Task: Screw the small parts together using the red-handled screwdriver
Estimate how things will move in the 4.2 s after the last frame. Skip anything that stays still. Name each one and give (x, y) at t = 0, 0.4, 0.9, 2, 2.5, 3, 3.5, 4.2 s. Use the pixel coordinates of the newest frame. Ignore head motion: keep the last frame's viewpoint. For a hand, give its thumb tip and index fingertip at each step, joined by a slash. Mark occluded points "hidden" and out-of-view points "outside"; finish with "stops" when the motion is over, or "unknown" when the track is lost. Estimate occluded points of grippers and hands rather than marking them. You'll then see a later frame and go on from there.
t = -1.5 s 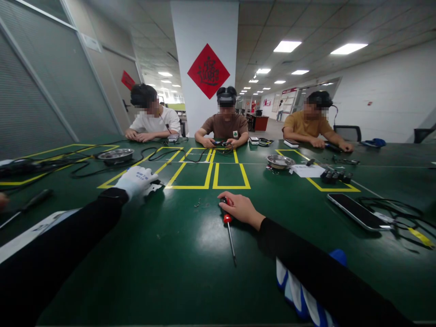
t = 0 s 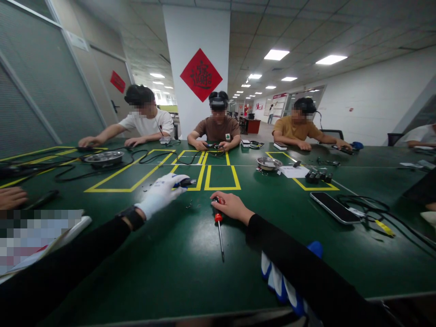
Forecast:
red and black screwdriver: (219, 218) (219, 218) (222, 215) (241, 184) (224, 188) (222, 188) (240, 189) (233, 193)
small black plastic component: (186, 183) (208, 197) (212, 207) (202, 209) stops
left hand: (186, 188)/(188, 180) (214, 204)/(215, 198) (213, 214)/(217, 205) (187, 187)/(190, 180) (188, 193)/(187, 188) (186, 191)/(187, 187) (185, 188)/(194, 182) (208, 207)/(210, 198)
right hand: (213, 203)/(212, 200) (219, 198)/(220, 197) (220, 200)/(223, 196) (250, 177)/(247, 185) (230, 187)/(233, 185) (230, 186)/(232, 183) (253, 184)/(253, 187) (245, 186)/(246, 187)

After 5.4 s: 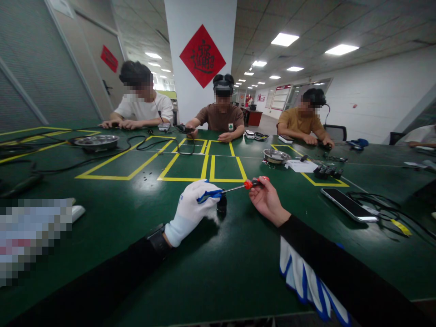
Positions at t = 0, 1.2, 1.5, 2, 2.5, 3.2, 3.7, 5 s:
red and black screwdriver: (248, 184) (231, 204) (231, 204) (231, 204) (231, 204) (231, 204) (231, 204) (237, 214)
left hand: (219, 196)/(220, 192) (219, 198)/(223, 197) (225, 210)/(227, 208) (225, 212)/(226, 212) (220, 202)/(216, 180) (224, 208)/(225, 186) (225, 211)/(224, 200) (225, 213)/(228, 201)
right hand: (259, 178)/(257, 179) (237, 201)/(230, 198) (234, 213)/(228, 210) (234, 213)/(230, 214) (233, 206)/(232, 205) (229, 206)/(229, 206) (228, 208)/(227, 208) (244, 210)/(233, 210)

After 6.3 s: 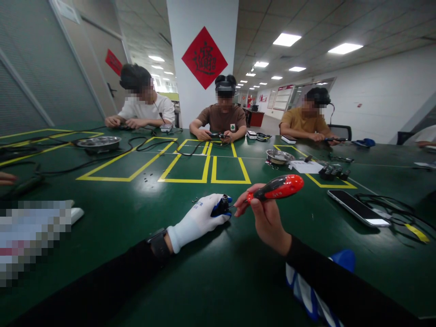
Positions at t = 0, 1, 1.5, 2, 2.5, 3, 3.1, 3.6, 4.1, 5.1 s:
red and black screwdriver: (264, 193) (261, 182) (259, 181) (260, 182) (270, 190) (266, 186) (260, 184) (262, 187) (262, 185) (263, 189)
right hand: (252, 198)/(249, 193) (253, 190)/(250, 181) (255, 189)/(249, 180) (255, 190)/(250, 180) (253, 188)/(252, 183) (253, 190)/(252, 180) (253, 191)/(249, 176) (253, 192)/(250, 177) (252, 191)/(250, 176) (252, 195)/(248, 183)

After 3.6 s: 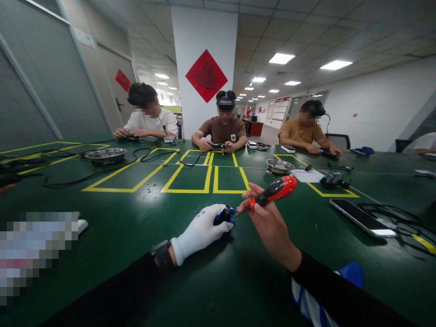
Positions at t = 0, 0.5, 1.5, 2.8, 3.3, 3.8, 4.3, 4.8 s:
red and black screwdriver: (264, 197) (264, 196) (265, 199) (270, 210) stops
right hand: (256, 202)/(252, 188) (255, 202)/(253, 187) (255, 205)/(251, 193) (250, 211)/(244, 216) stops

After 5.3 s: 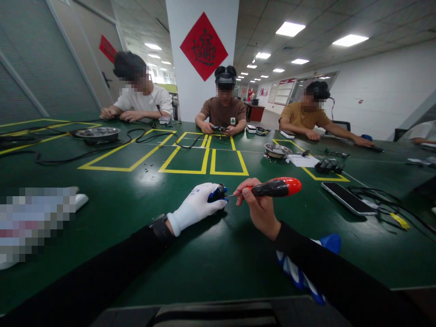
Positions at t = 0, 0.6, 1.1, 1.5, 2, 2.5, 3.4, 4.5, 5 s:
red and black screwdriver: (263, 189) (259, 178) (262, 184) (260, 179) (262, 181) (263, 181) (260, 188) (261, 180) (260, 186)
right hand: (243, 188)/(239, 193) (251, 182)/(250, 172) (241, 185)/(253, 174) (255, 181)/(256, 169) (251, 178)/(264, 168) (257, 185)/(264, 166) (243, 188)/(249, 181) (247, 183)/(250, 171) (238, 190)/(245, 188)

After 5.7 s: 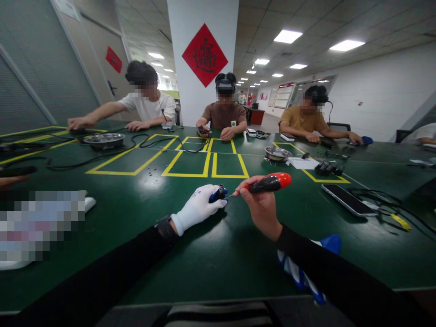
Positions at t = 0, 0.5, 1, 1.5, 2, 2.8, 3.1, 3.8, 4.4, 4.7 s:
red and black screwdriver: (259, 186) (258, 190) (259, 191) (258, 192) (259, 197) (256, 182) (256, 190) (258, 191) stops
right hand: (242, 189)/(246, 185) (241, 191)/(243, 189) (242, 192)/(243, 189) (240, 195)/(246, 181) (238, 197)/(249, 192) (246, 187)/(246, 177) (237, 194)/(238, 189) (238, 195)/(239, 191) (240, 196)/(241, 191) (241, 195)/(243, 190)

